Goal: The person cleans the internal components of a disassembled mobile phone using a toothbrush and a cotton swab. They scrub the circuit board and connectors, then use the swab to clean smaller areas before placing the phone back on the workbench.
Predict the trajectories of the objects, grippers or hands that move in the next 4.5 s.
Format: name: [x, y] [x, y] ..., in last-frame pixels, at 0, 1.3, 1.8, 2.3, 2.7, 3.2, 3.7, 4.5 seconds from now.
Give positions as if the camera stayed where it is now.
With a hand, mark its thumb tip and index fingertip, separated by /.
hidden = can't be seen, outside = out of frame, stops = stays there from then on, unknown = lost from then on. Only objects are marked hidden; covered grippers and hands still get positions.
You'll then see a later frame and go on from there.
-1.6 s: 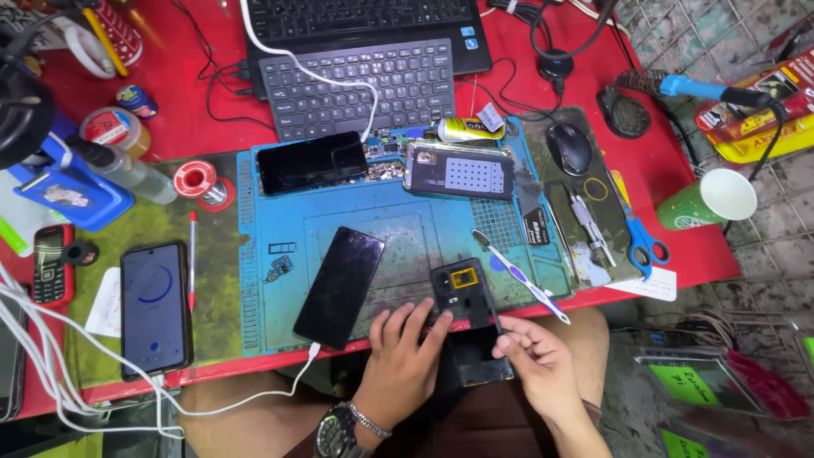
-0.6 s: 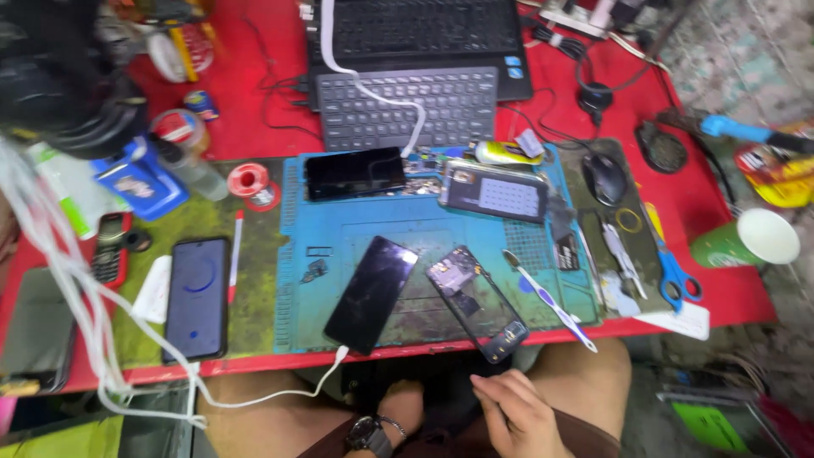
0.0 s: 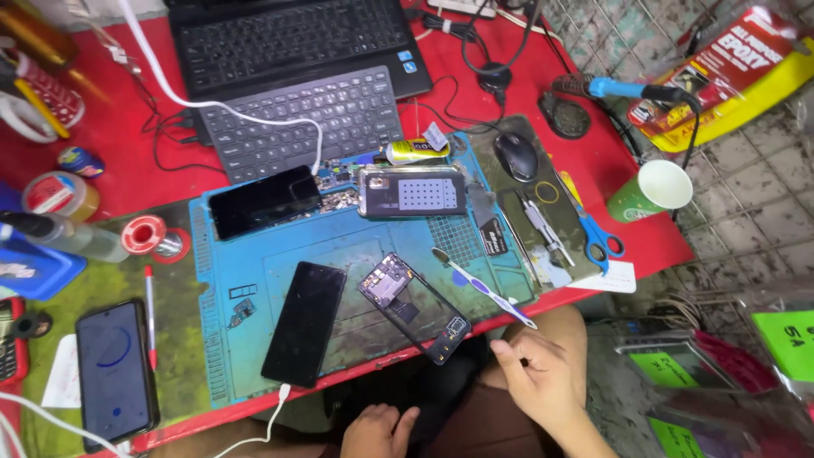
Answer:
cotton swab: hidden hidden hidden [348, 217] [342, 375] [374, 425] [395, 420] [407, 414]
left hand: [415, 411]/[390, 433] [393, 405]/[387, 404] [392, 405]/[390, 399] [402, 427]/[397, 422] [278, 436]/[286, 414] [332, 447]/[334, 432] [372, 434]/[376, 419] [394, 433]/[390, 401]
right hand: [498, 344]/[517, 374] [387, 169]/[377, 166] [372, 159]/[372, 163] [344, 213]/[342, 211] [340, 360]/[325, 330] [375, 422]/[360, 391] [398, 421]/[397, 415] [412, 416]/[408, 407]

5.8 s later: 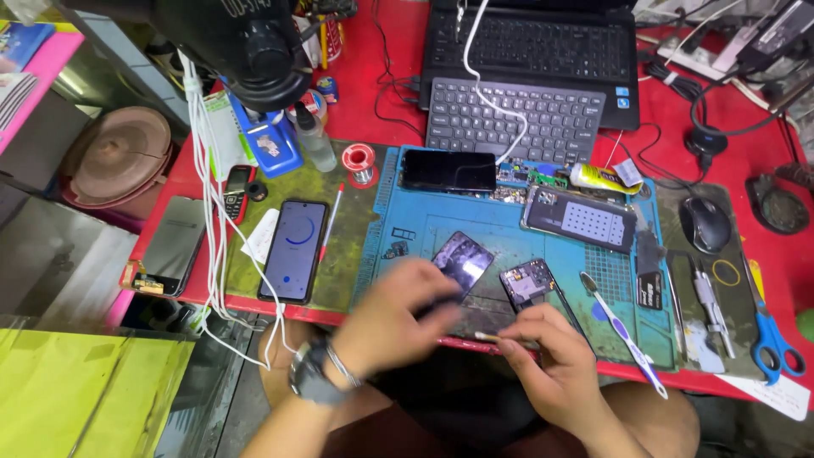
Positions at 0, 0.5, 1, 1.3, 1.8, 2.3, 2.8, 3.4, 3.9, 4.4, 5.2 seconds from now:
black phone inner frame: [541, 300] [541, 300] [541, 300] [541, 300] [541, 300] [541, 300] [541, 300] [541, 300] [553, 314] [547, 349] [539, 355]
cotton swab: [501, 340] [386, 226] [338, 138] [328, 132] [320, 132] [320, 132] [421, 204] [645, 393] [620, 375] [589, 320] [568, 324]
left hand: [458, 314]/[461, 293] [313, 105]/[298, 104] [310, 129]/[303, 108] [336, 156]/[301, 110] [331, 160]/[303, 118] [332, 156]/[302, 117] [327, 166]/[286, 110] [551, 394]/[542, 346] [552, 378]/[553, 364] [537, 402]/[537, 407] [527, 353]/[541, 333]
right hand: [505, 344]/[500, 336] [390, 232]/[391, 232] [340, 149]/[337, 149] [334, 142]/[330, 142] [325, 142]/[321, 140] [326, 138]/[321, 138] [431, 213]/[423, 217] [630, 388]/[644, 396] [611, 376]/[627, 358] [579, 321]/[601, 303] [560, 323]/[572, 302]

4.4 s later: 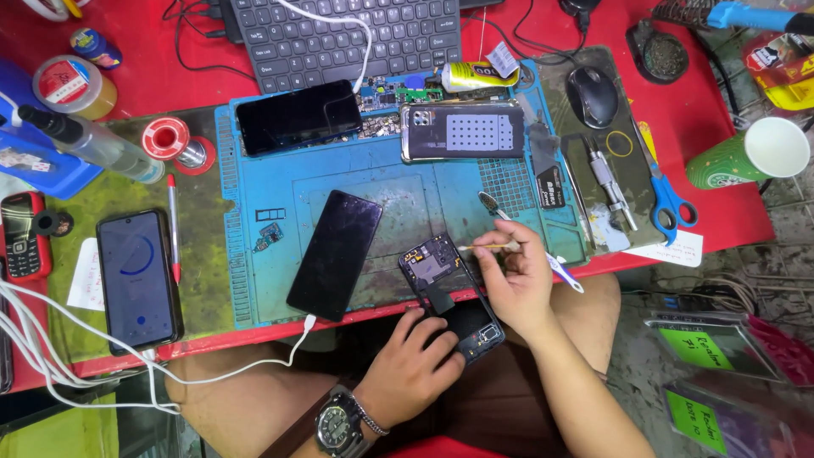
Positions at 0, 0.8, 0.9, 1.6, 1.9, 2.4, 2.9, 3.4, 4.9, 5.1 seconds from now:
cotton swab: [490, 247] [470, 259] [467, 258] [458, 259] [460, 260] [454, 261] [456, 263] [459, 258] stops
left hand: [454, 354]/[456, 358] [437, 301]/[447, 277] [437, 301]/[446, 277] [432, 305]/[446, 278] [433, 300]/[446, 277] [432, 303]/[447, 279] [429, 307]/[447, 278] [429, 305]/[445, 278] [433, 307]/[446, 277] [436, 307]/[447, 277]
right hand: [480, 251]/[497, 225] [463, 259]/[468, 234] [459, 259]/[470, 232] [454, 259]/[451, 250] [461, 262]/[452, 248] [455, 263]/[446, 260] [454, 257]/[447, 257] [452, 256]/[449, 259] [459, 261]/[460, 266] [461, 259]/[459, 261]

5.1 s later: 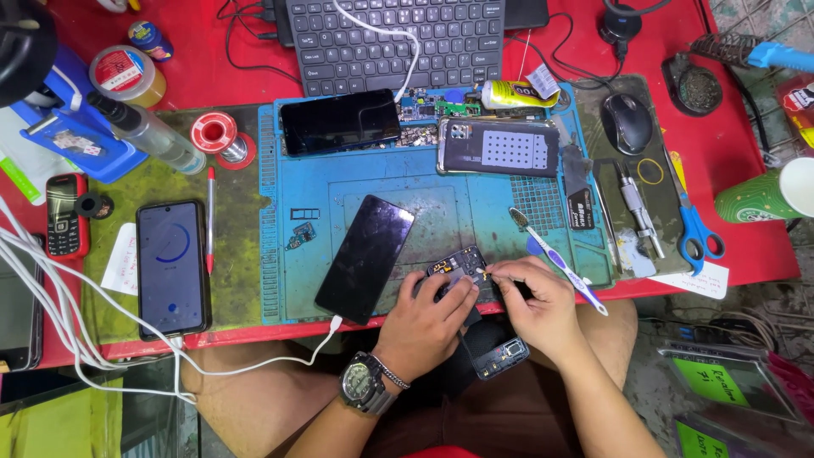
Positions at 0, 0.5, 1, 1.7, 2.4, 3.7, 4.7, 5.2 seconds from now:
cotton swab: [496, 275] [497, 273] [496, 264] [483, 263] [491, 263] [481, 256] stops
right hand: [494, 272]/[492, 274] [496, 270]/[492, 269] [491, 262]/[486, 259] [484, 263]/[475, 260] [491, 262]/[484, 261] [492, 261]/[481, 257] [483, 259]/[480, 255] [469, 259]/[479, 257]

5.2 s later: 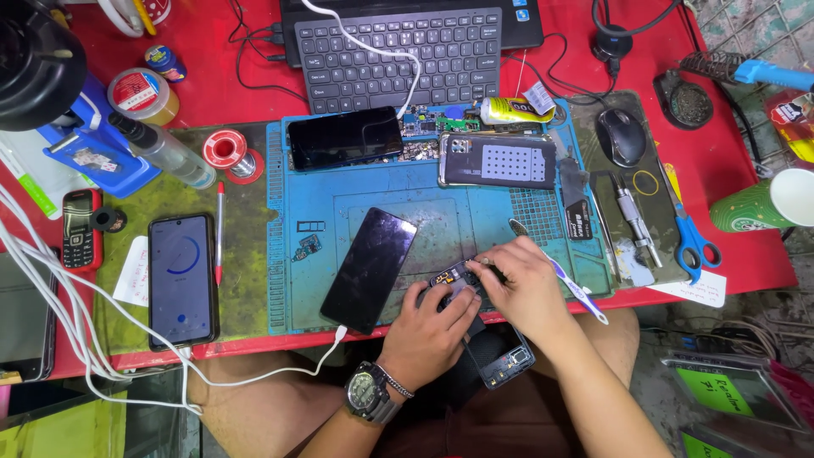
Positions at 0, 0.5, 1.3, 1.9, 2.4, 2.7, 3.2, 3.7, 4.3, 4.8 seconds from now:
cotton swab: [480, 266] [480, 267] [505, 258] [493, 264] [478, 265] [476, 265] [492, 267] [488, 265] [508, 273] [491, 297]
left hand: [458, 325]/[477, 299] [458, 324]/[478, 299] [459, 326]/[476, 299] [458, 323]/[475, 297] [459, 321]/[475, 297] [460, 323]/[475, 297] [460, 324]/[476, 298] [461, 325]/[476, 297] [446, 339]/[470, 306] [466, 307]/[461, 297]
right hand: [468, 268]/[478, 266] [489, 270]/[471, 259] [500, 259]/[501, 248] [494, 267]/[494, 245] [488, 267]/[478, 258] [483, 270]/[473, 263] [491, 265]/[490, 258] [487, 263]/[483, 255] [505, 273]/[509, 259] [481, 301]/[485, 285]

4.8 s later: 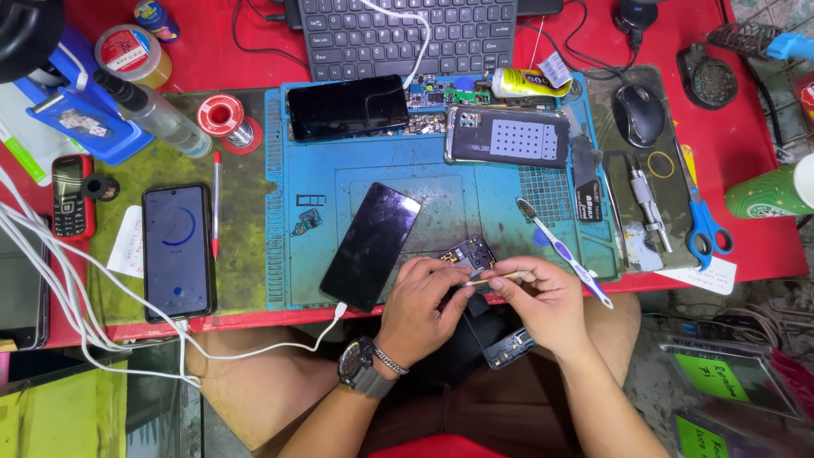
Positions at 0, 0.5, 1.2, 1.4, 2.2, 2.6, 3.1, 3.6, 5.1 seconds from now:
cotton swab: [499, 279] [495, 291] [487, 294] [486, 294] [480, 291] [484, 292] [503, 276] [486, 264] hidden
left hand: [473, 288]/[468, 278] [468, 292]/[473, 282] [474, 297]/[473, 292] [476, 299]/[472, 292] [481, 304]/[478, 275] [473, 296]/[472, 286] [478, 299]/[478, 280] [479, 302]/[476, 294] [480, 303]/[478, 295]
right hand: [488, 283]/[493, 266] [493, 296]/[491, 290] [493, 299]/[489, 296] [494, 299]/[487, 296] [489, 290]/[486, 293] [493, 288]/[490, 297] [499, 278]/[495, 275] [491, 269]/[491, 268] [492, 272]/[496, 271]

